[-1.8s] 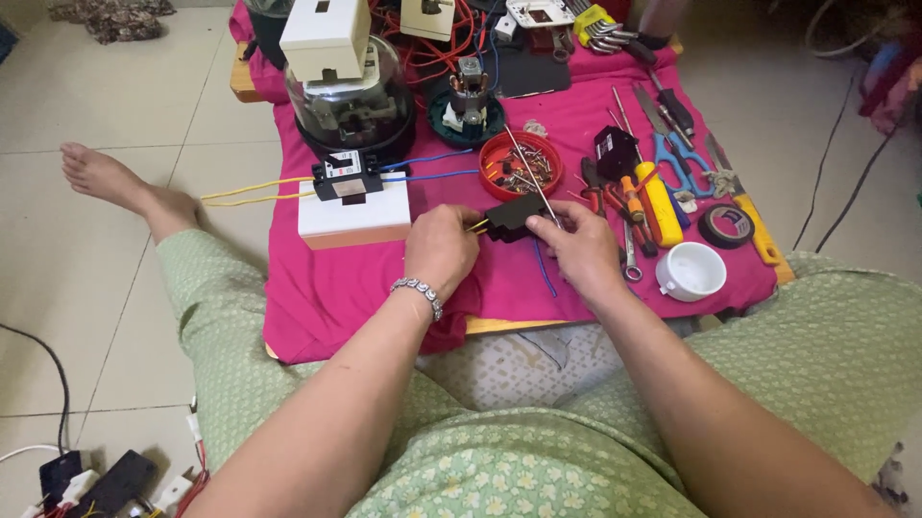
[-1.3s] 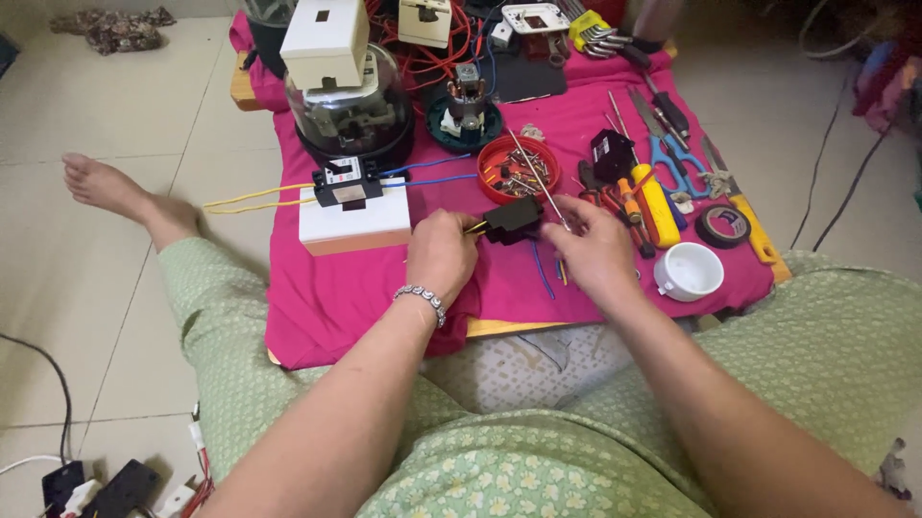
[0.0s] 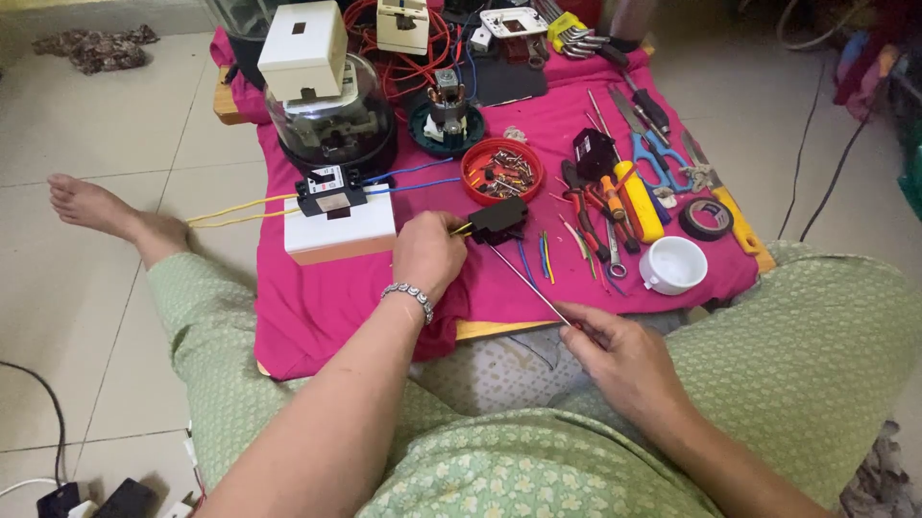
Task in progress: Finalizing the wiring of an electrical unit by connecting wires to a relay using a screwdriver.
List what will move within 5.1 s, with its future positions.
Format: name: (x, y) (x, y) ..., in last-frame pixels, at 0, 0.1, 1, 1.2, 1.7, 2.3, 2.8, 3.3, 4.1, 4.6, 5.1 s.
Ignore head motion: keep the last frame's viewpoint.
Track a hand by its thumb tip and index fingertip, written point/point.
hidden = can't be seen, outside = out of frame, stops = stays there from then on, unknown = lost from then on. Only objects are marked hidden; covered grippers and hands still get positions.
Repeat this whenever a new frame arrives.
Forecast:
long red-handled screwdriver: (552, 308) (551, 309) (541, 324) (544, 323) stops
right hand: (569, 338)/(561, 311) (572, 334)/(559, 313) (556, 325)/(537, 324) (540, 348)/(549, 333) (558, 330)/(547, 332) (548, 340)/(549, 334) (551, 339)/(552, 334) (562, 324)/(557, 335) stops

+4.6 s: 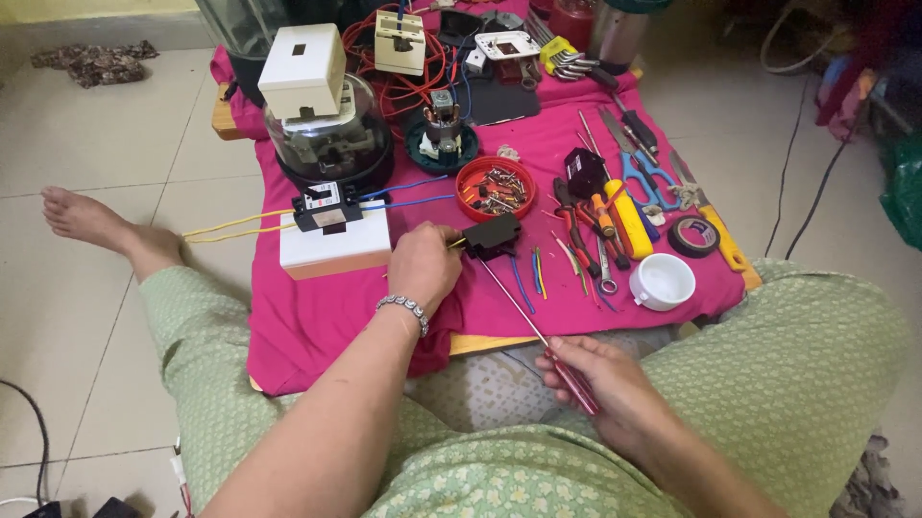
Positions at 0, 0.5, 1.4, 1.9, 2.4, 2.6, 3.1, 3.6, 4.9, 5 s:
left hand: (453, 250)/(457, 240) (453, 251)/(457, 241) (455, 253)/(457, 240) (473, 252)/(459, 244) (460, 265)/(459, 242) (455, 258)/(461, 243) stops
right hand: (556, 344)/(545, 351) (558, 342)/(548, 354) (561, 337)/(543, 338) (562, 337)/(545, 333) (566, 341)/(543, 323) (548, 357)/(539, 328) (557, 340)/(540, 334) stops

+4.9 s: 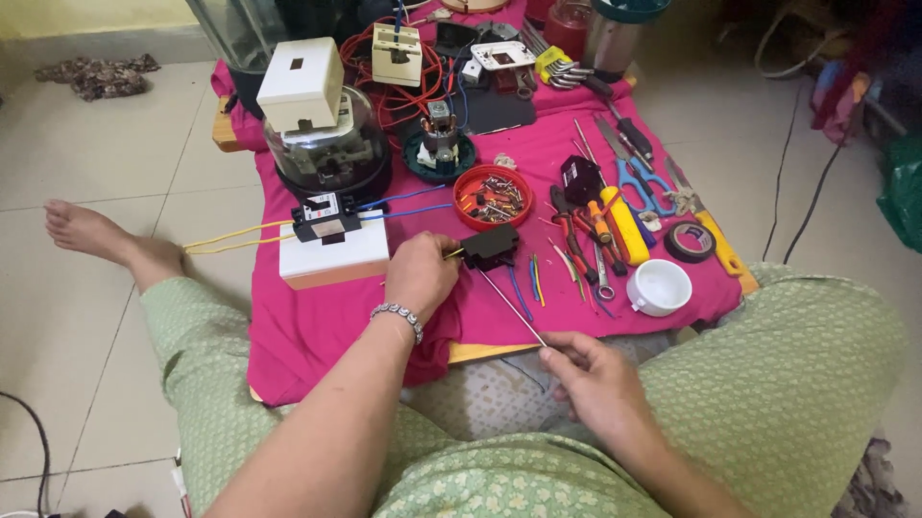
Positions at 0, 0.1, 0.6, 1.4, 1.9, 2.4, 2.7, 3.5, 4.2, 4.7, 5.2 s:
right hand: (548, 357)/(542, 345) (550, 352)/(542, 344) (548, 357)/(542, 349) (556, 345)/(541, 347) (555, 347)/(535, 337) (529, 366)/(527, 330) (538, 367)/(534, 335) (545, 355)/(530, 332) (559, 343)/(534, 335) (553, 361)/(539, 331) (546, 344)/(534, 319)

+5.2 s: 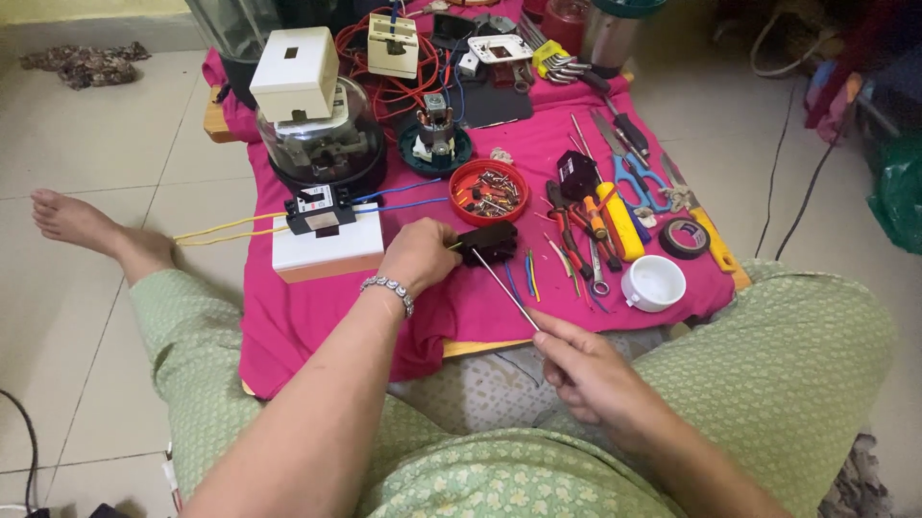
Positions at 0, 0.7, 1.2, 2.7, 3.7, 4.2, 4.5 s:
black relay: (487, 243) (490, 250) (491, 250) (508, 298) (529, 245) (481, 231) (476, 236)
long red-handled screwdriver: (533, 324) (538, 334) (536, 338) (495, 259) (574, 257) (588, 251) (541, 317)
pair of short yellow wires: (452, 246) hidden hidden (451, 313) (568, 197) (524, 186) (525, 199)
left hand: (450, 261)/(454, 251) (450, 256)/(465, 248) (451, 257)/(463, 253) (471, 306)/(480, 287) (537, 280)/(523, 236) (471, 231)/(467, 228) (451, 231)/(468, 237)
right hand: (540, 339)/(528, 314) (543, 355)/(532, 326) (539, 357)/(527, 326) (500, 327)/(496, 274) (544, 228)/(551, 252) (564, 262)/(565, 268) (554, 346)/(544, 316)

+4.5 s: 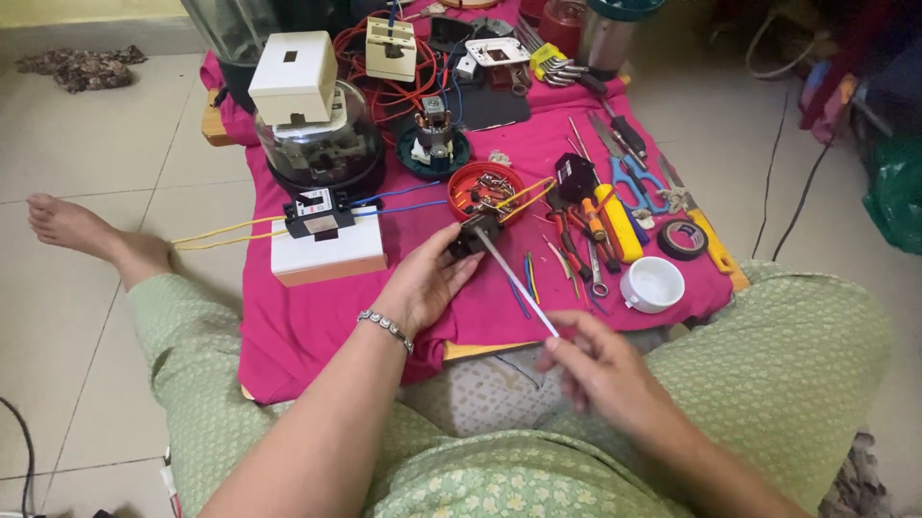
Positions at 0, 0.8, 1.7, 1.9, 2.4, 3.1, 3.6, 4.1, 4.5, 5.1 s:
long red-handled screwdriver: (542, 315) (530, 319) (535, 324) (537, 323) (539, 334) (536, 337) (535, 339) (534, 329) (540, 327) (545, 322)
right hand: (555, 343)/(544, 314) (545, 336)/(531, 324) (555, 331)/(533, 331) (545, 339)/(534, 324) (553, 336)/(530, 326) (552, 342)/(530, 328) (546, 355)/(528, 334) (548, 358)/(539, 331) (563, 343)/(547, 327) (555, 360)/(551, 323)

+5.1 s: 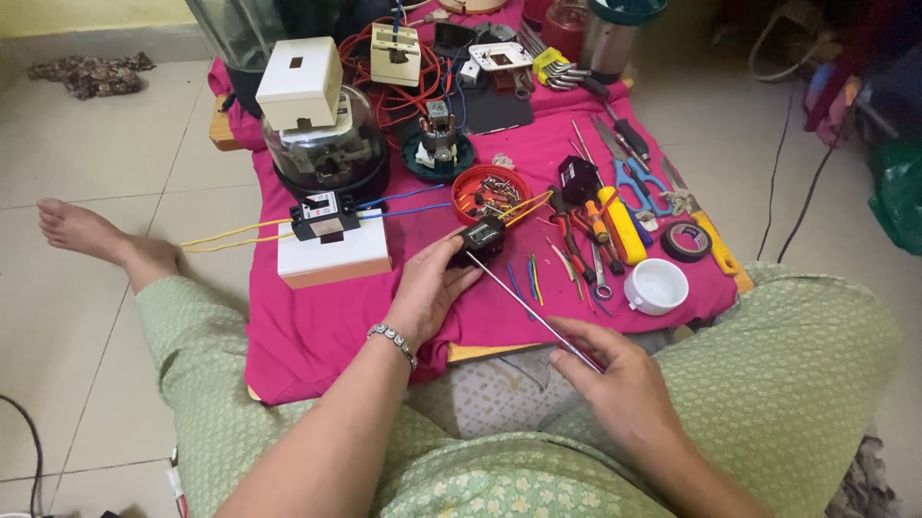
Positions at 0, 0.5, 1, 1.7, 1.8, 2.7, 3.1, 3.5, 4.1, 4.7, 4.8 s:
long red-handled screwdriver: (546, 325) (539, 331) (531, 339) (543, 324) (541, 329) (540, 327) (539, 333) (535, 341) (540, 339) (534, 345) (536, 345)
left hand: (455, 242)/(469, 232) (456, 243)/(469, 230) (456, 244)/(468, 229) (456, 243)/(468, 231) (455, 241)/(468, 230) (434, 235)/(452, 237) (445, 238)/(465, 228) (448, 240)/(466, 224) (450, 240)/(464, 226) stops
right hand: (556, 363)/(552, 326) (562, 355)/(543, 330) (541, 374)/(531, 338) (546, 355)/(541, 317) (563, 353)/(546, 330) (556, 365)/(546, 330) (550, 357)/(541, 335) (560, 347)/(545, 359) (548, 361)/(542, 335) (549, 352)/(524, 332) (543, 357)/(527, 335)

